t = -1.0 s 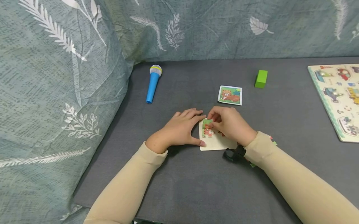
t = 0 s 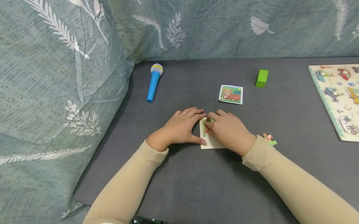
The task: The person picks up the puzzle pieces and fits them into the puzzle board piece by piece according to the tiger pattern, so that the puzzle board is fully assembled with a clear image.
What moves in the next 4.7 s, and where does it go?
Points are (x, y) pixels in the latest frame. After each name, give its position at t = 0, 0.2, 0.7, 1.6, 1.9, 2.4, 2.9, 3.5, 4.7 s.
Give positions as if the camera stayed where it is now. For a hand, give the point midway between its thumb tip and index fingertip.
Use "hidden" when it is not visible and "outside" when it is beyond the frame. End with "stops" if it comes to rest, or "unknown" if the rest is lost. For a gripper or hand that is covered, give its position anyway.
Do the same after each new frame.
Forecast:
orange tiger body puzzle piece: hidden hidden hidden (229, 115) (224, 117) (220, 121) (221, 119) (220, 121) (218, 124)
right hand: (200, 128) (202, 129) (222, 132) (220, 119) (210, 118) (212, 122) (212, 121) (211, 120) (209, 124)

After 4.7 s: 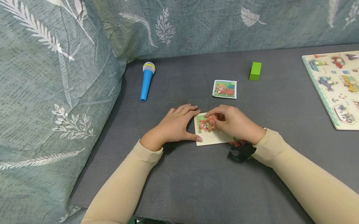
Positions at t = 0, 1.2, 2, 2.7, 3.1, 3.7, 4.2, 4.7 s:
orange tiger body puzzle piece: (211, 120) (209, 131) (209, 128) (209, 129) (208, 131) (209, 130) (212, 128) (213, 127)
right hand: (202, 120) (202, 128) (203, 131) (202, 130) (203, 132) (206, 134) (205, 131) (207, 130)

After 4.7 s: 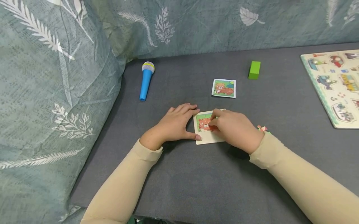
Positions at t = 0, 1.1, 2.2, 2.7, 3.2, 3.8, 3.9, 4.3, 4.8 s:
orange and green edge puzzle piece: hidden (236, 139) (221, 118) (220, 118) (218, 120) (219, 121) (219, 121) (216, 124) (213, 129)
right hand: (206, 129) (228, 140) (212, 117) (212, 119) (212, 121) (211, 122) (211, 123) (210, 124) (208, 128)

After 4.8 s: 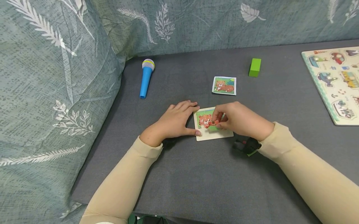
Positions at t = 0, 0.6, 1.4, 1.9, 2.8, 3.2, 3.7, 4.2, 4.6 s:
orange and green edge puzzle piece: (213, 126) (210, 130) (209, 132) (207, 131) (207, 132) (207, 132) (207, 134) stops
right hand: (209, 125) (205, 130) (210, 133) (206, 135) (208, 135) (207, 133) (207, 135) stops

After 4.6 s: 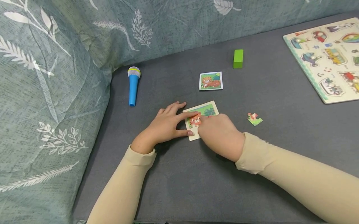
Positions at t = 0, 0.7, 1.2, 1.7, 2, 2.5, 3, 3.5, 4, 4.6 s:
corner puzzle piece with tiger hindquarters: (237, 141) (237, 141) (237, 141) (237, 141) (237, 141) (237, 141) (237, 141) (233, 146) (209, 123) (212, 125)
right hand: (200, 132) (198, 136) (196, 133) (197, 133) (198, 131) (200, 128) (211, 125) (228, 145) (203, 126) (202, 129)

